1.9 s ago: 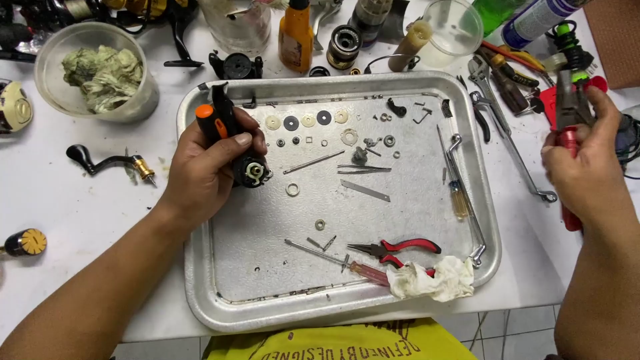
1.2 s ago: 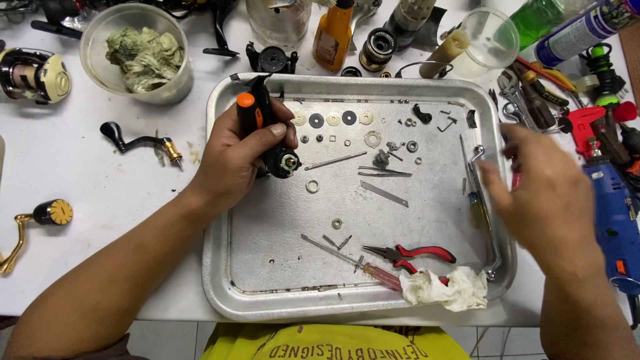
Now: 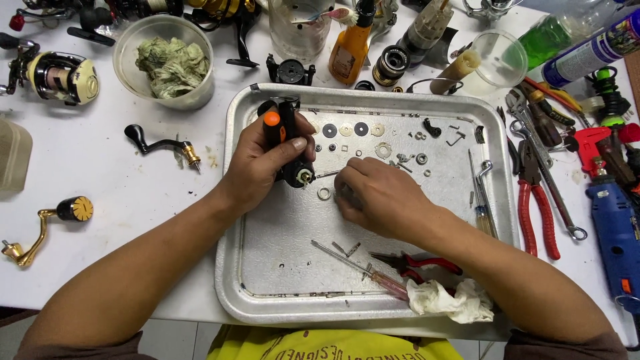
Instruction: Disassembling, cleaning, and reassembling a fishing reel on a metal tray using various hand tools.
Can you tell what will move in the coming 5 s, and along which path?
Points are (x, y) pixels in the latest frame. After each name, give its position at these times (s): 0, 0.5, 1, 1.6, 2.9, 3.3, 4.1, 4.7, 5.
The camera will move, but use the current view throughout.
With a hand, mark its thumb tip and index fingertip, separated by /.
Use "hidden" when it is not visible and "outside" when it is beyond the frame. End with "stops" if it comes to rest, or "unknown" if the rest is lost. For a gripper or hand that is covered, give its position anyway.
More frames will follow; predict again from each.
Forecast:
black fishing reel body: (295, 163) (301, 162) (329, 175) (324, 171) (335, 171) stops
black and orange screwdriver: (274, 128) (281, 126) (312, 150) (298, 135) stops
small metal clutch ring: (304, 176) (310, 174) (345, 186) (345, 172) (358, 162) (359, 161) (362, 154) stops
left hand: (303, 142)/(312, 130) (311, 140)/(320, 127) (338, 159)/(347, 140) (325, 146)/(334, 132) (326, 157)/(331, 136) stops
right hand: (343, 202)/(344, 187) (333, 197)/(334, 186) (356, 189)/(356, 173) (351, 187)/(356, 183) (365, 169)/(366, 169) (367, 166)/(367, 168) (369, 160)/(374, 161) (373, 156)/(376, 157) (373, 157)/(377, 158)

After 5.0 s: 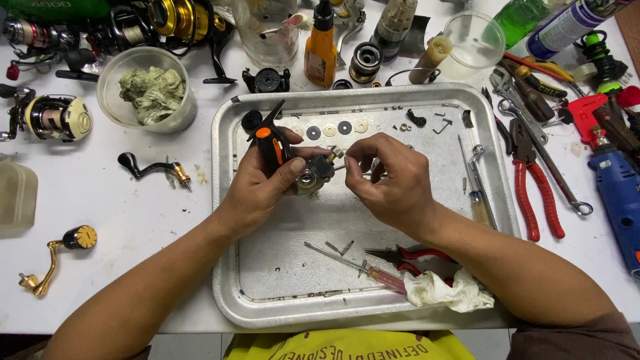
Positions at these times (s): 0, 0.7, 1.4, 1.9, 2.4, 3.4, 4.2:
black fishing reel body: (311, 173) (301, 171) (308, 180) (307, 180) (291, 164) (297, 180) (299, 182)
black and orange screwdriver: (269, 147) (259, 143) (271, 151) (273, 149) (249, 137) (259, 157) (259, 154)
brass pinion gear shaft: hidden (323, 155) (330, 169) (329, 169) (311, 150) (320, 179) (344, 173)
small metal clutch ring: (337, 152) (337, 151) (335, 156) (333, 160) (334, 174) (329, 194) (329, 194)
left hand: (301, 160)/(304, 139) (291, 155)/(293, 136) (302, 163)/(305, 147) (306, 164)/(307, 148) (278, 147)/(279, 130) (292, 166)/(296, 151) (292, 165)/(300, 150)
right hand: (348, 157)/(352, 158) (347, 155)/(351, 156) (339, 161)/(340, 163) (338, 169)/(338, 168) (335, 176)/(331, 172) (339, 182)/(334, 172) (359, 171)/(355, 165)

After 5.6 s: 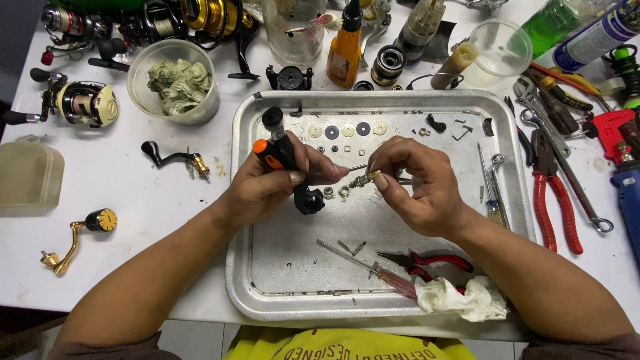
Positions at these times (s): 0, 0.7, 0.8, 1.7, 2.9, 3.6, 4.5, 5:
black fishing reel body: (303, 190) (305, 190) (304, 190) (318, 194) (286, 207) (275, 271) stops
black and orange screwdriver: (269, 157) (254, 167) (253, 166) (259, 171) (297, 167) (262, 141) (224, 102) (392, 176)
brass pinion gear shaft: (363, 180) (356, 212) (358, 212) (384, 209) (384, 157) (384, 156) (385, 154) (497, 95)
left hand: (301, 176)/(304, 170) (297, 183)/(289, 180) (295, 181)/(287, 181) (302, 190)/(303, 177) (306, 192)/(305, 185) (270, 155)/(277, 136) (244, 121)/(223, 101) (389, 195)/(401, 176)
right hand: (379, 175)/(376, 171) (365, 202)/(364, 202) (369, 201)/(366, 201) (396, 199)/(390, 195) (395, 147)/(396, 145) (393, 146)/(394, 146) (397, 143)/(400, 143) (527, 83)/(525, 75)

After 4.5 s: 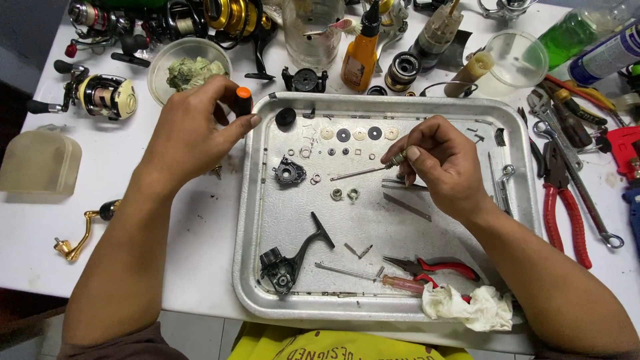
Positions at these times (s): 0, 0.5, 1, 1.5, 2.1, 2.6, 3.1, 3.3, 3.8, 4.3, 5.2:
black and orange screwdriver: (242, 101) (400, 181) (440, 197) (479, 213) stops
brass pinion gear shaft: (396, 159) (512, 106) (490, 123) (407, 153) (365, 176) (365, 192) (368, 207) (372, 210) (375, 210) (376, 209) (360, 202)
left hand: (259, 121)/(239, 100) (399, 200)/(412, 181) (497, 253)/(493, 238) (374, 182)/(365, 163) (353, 186)/(355, 181) (352, 198)/(358, 193) (354, 211)/(356, 211) (356, 216)/(358, 214) (360, 216)/(359, 213) (360, 213)/(363, 212) (356, 211)/(351, 212)
right hand: (409, 149)/(412, 149) (543, 94)/(541, 87) (519, 109)/(517, 105) (424, 146)/(418, 138) (383, 179)/(377, 169) (370, 192)/(363, 185) (366, 211)/(357, 204) (364, 216)/(363, 211) (368, 215)/(367, 212) (366, 216)/(360, 205) (358, 212)/(359, 197)

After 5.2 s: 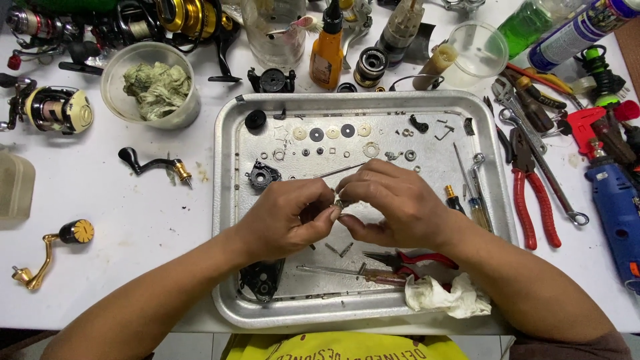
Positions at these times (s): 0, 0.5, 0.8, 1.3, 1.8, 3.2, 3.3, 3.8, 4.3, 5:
brass pinion gear shaft: (339, 202) (336, 196) (339, 198) (318, 197) (345, 207) hidden hidden hidden hidden hidden
left hand: (336, 211)/(331, 212) (333, 198)/(338, 190) (339, 200)/(341, 193) (336, 194)/(337, 190) (339, 209)/(348, 202) (326, 187)/(330, 182) (322, 185)/(325, 180) (310, 187)/(315, 182) (311, 191)/(315, 186) (314, 196)/(317, 192)
right hand: (338, 212)/(338, 197) (344, 194)/(348, 191) (346, 203)/(347, 192) (370, 202)/(364, 194) (365, 211)/(365, 205) (351, 196)/(349, 184) (354, 191)/(351, 181) (352, 198)/(350, 190) (348, 201)/(348, 194) (349, 202)/(349, 196)

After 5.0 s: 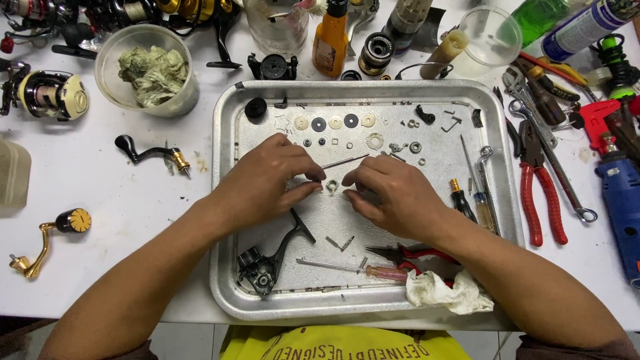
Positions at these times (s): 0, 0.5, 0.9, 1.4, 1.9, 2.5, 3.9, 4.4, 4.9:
crumpled white tissue: (450, 293) (450, 293) (450, 293) (450, 293) (450, 293) (450, 293) (450, 293) (450, 293) (453, 279)
left hand: (314, 188)/(317, 183) (311, 189)/(313, 184) (310, 189)/(311, 184) (311, 189)/(311, 184) (309, 188)/(310, 183) (302, 178)/(305, 173) (354, 205)/(357, 199) (353, 210)/(364, 180) (398, 257)/(414, 227)
right hand: (350, 194)/(350, 189) (349, 194)/(351, 188) (336, 198)/(337, 186) (328, 189)/(329, 181) (324, 192)/(323, 179) (331, 191)/(335, 179) (377, 202)/(373, 181) (423, 234)/(430, 217) (477, 281)/(475, 272)

